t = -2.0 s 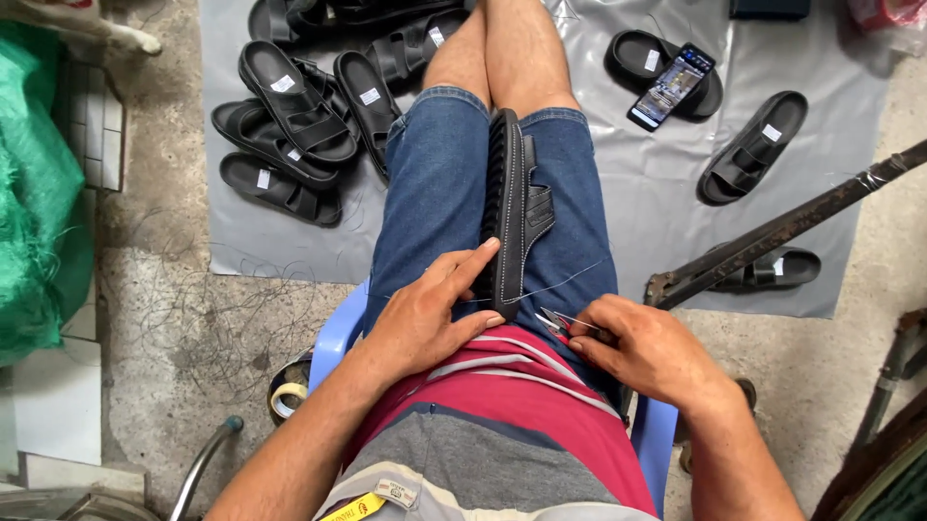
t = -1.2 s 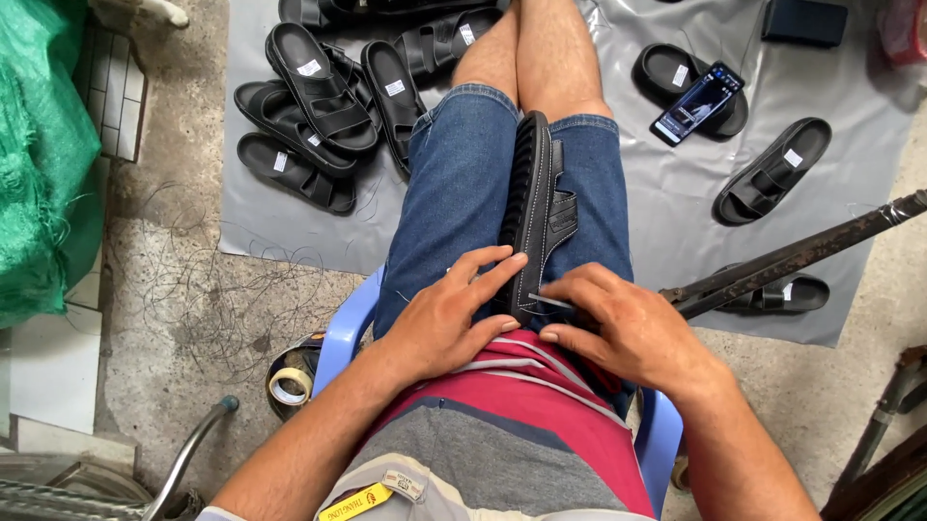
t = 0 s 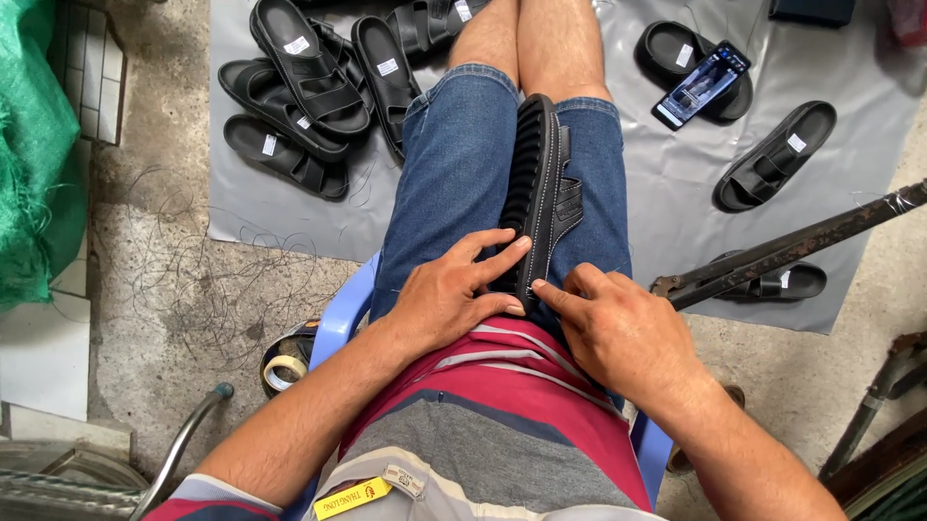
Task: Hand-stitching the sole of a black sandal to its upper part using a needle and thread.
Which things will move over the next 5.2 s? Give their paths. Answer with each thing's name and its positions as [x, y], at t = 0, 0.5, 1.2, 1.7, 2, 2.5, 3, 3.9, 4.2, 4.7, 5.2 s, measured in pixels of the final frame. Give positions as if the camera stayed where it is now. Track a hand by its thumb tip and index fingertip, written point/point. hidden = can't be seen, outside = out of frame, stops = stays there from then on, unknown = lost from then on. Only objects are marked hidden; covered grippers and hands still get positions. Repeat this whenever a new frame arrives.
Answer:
stitching awl: [536, 292] [525, 286] [527, 285] [518, 284] [544, 282] [589, 278] [550, 285] [572, 300] [578, 305] [557, 267] [558, 263]
thin pale thread: hidden hidden [474, 296] [497, 278] [523, 281] [572, 285] [556, 294] [588, 295] [562, 306] [563, 308] [527, 291]
left hand: [520, 309]/[528, 239] [511, 306]/[515, 233] [433, 312]/[437, 309] [489, 289]/[493, 259] [485, 300]/[534, 263] [544, 305]/[554, 272] [526, 318]/[535, 307] [519, 317]/[525, 307] [512, 314]/[521, 310] [515, 312]/[522, 307] [478, 302]/[486, 297]
right hand: [574, 316]/[537, 287] [551, 297]/[532, 288] [547, 297]/[537, 289] [540, 302]/[528, 290] [553, 306]/[529, 287] [625, 312]/[580, 268] [555, 290]/[560, 294] [686, 257]/[691, 228] [571, 311]/[572, 302] [544, 267]/[539, 259] [540, 263]/[543, 258]

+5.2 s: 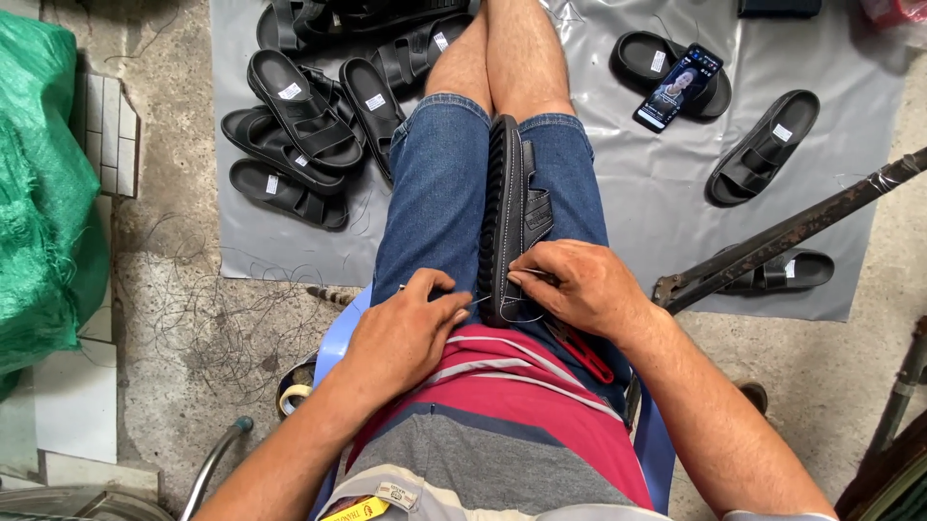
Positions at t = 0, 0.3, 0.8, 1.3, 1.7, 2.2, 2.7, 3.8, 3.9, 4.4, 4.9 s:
stitching awl: [533, 272] [531, 271] [537, 281] [588, 283] [583, 282] [592, 301] [580, 350] [515, 304] stops
thin pale thread: [488, 300] [494, 304] [500, 303] [469, 298] [389, 284] stops
left hand: [460, 315]/[469, 310] [430, 378]/[456, 403] [472, 308]/[488, 287] [364, 255]/[371, 275] [518, 321]/[500, 244] [503, 324]/[500, 247] [501, 337]/[515, 278] [491, 328]/[493, 258] stops
right hand: [516, 274]/[518, 269] [512, 277]/[517, 269] [523, 282]/[519, 277] [559, 285]/[563, 281] [556, 288]/[566, 288] [563, 303]/[567, 288] [573, 376]/[576, 347] [547, 316]/[520, 305] [548, 315]/[518, 303] [552, 320]/[513, 303] [542, 316]/[512, 302]

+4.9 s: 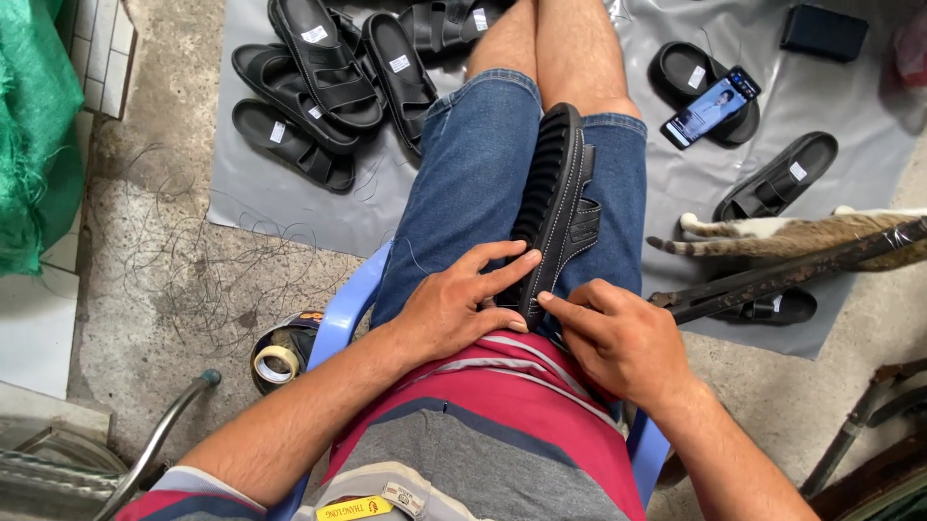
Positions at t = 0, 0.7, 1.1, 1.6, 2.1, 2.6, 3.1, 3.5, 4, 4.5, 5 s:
stitching awl: [542, 302] [535, 298] [538, 297] [532, 297] [607, 295] [607, 317] [567, 319] [591, 332] outside [584, 322] [579, 297]
thin pale thread: [416, 256] [506, 306] [528, 307] [518, 296] [584, 298] [566, 303] [552, 312] [557, 316] [626, 310] [558, 314] [540, 311]
left hand: [526, 327]/[537, 254] [482, 310]/[490, 304] [505, 318]/[514, 316] [498, 308]/[541, 274] [559, 329]/[567, 288] [551, 309]/[557, 300] [532, 334]/[539, 329] [528, 330]/[534, 324] [531, 333]/[536, 326] [525, 335]/[535, 327] [512, 342]/[530, 338]
right hand: [571, 319]/[544, 301] [557, 316]/[545, 308] [557, 313]/[544, 301] [556, 318]/[538, 299] [642, 330]/[603, 291] [566, 311]/[563, 297] [569, 320]/[569, 303] [563, 340]/[565, 342] outside [576, 322]/[571, 311] [556, 290]/[552, 283]

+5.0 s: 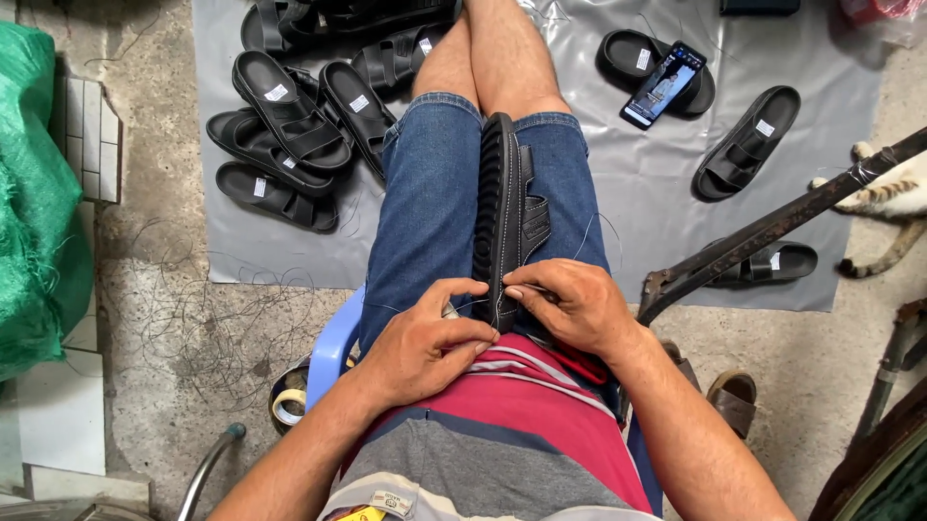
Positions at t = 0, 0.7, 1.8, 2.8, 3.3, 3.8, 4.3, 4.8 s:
stitching awl: [533, 289] [538, 285] [561, 294] [517, 291] [516, 294] stops
thin pale thread: [500, 310] [493, 314] [459, 304] [508, 302] [508, 302] [497, 303] [486, 305] [475, 306]
left hand: [478, 344]/[494, 337] [465, 371]/[483, 389] [408, 281]/[427, 299] [496, 321]/[496, 247] [498, 322]/[498, 248] [500, 324]/[498, 253] [502, 326]/[500, 251] [428, 342]/[436, 340]
right hand: [510, 287]/[505, 281] [513, 287]/[509, 277] [529, 295]/[526, 288] [548, 298]/[514, 288] [553, 304]/[513, 294] [542, 305]/[511, 293] [520, 300]/[509, 290] [529, 306]/[518, 296]

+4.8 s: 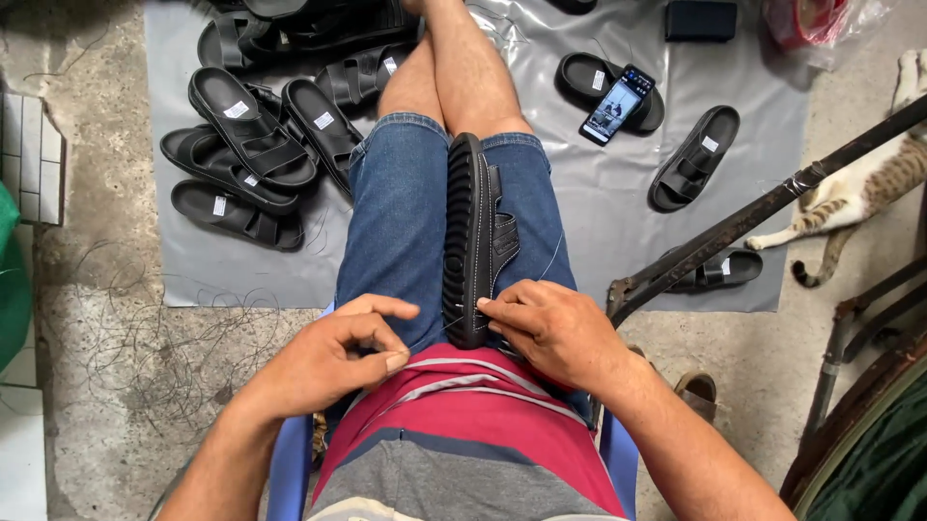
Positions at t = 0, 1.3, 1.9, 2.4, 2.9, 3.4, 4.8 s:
stitching awl: [475, 307] [546, 315] [500, 318] [810, 263] [520, 305] [502, 290] [564, 293]
thin pale thread: [442, 321] [511, 302] [486, 313] [506, 324] [492, 317] [468, 322] [437, 306]
left hand: [396, 360]/[404, 358] [483, 314]/[489, 303] [473, 339]/[479, 331] [471, 342]/[474, 330] [437, 322]/[449, 291] [420, 365]/[449, 377] [411, 305]/[419, 270]
right hand: [495, 319]/[484, 310] [544, 331]/[523, 279] [498, 323]/[499, 316] [859, 205]/[844, 217] [505, 303]/[500, 297] [481, 287]/[479, 279] [553, 303]/[539, 276]

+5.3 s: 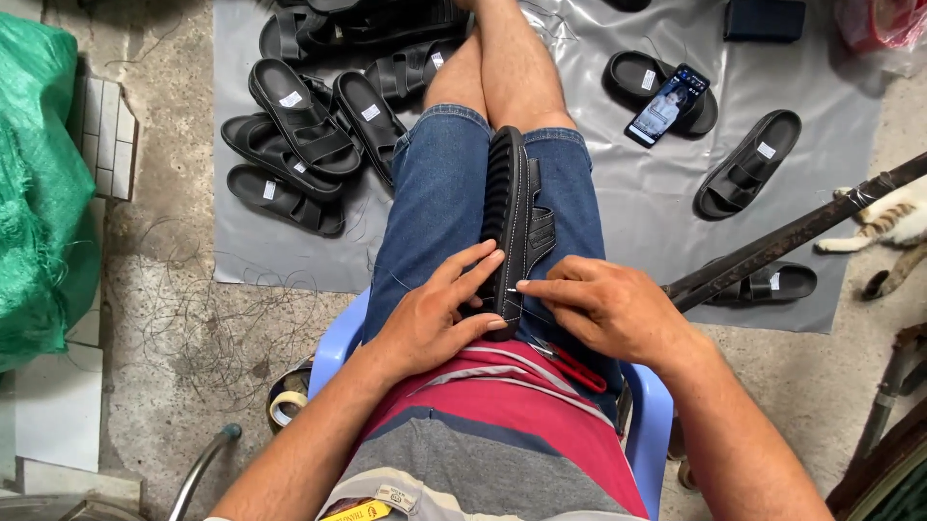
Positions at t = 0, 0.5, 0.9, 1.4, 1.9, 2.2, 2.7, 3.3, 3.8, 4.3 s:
stitching awl: [521, 291] [517, 293] [517, 293] [513, 293] [517, 293] [505, 290] [508, 290] [564, 297] [550, 304] [749, 267]
thin pale thread: [511, 305] [511, 305] [511, 305] [494, 306] [477, 307] [468, 308] [488, 292] [539, 296] [519, 307] [549, 312]
left hand: [498, 323]/[499, 251] [498, 321]/[499, 253] [498, 321]/[499, 253] [504, 323]/[500, 254] [507, 325]/[501, 253] [430, 326]/[428, 326] [486, 310]/[495, 275] [518, 305]/[527, 293] [502, 326]/[507, 316] [489, 342]/[496, 338]
right hand: [548, 303]/[523, 290] [549, 304]/[520, 291] [550, 304]/[520, 292] [540, 308]/[515, 293] [528, 301]/[517, 293] [528, 303]/[518, 297] [527, 303]/[515, 293] [584, 314]/[554, 286] [534, 305]/[542, 314] [776, 204]/[761, 206]

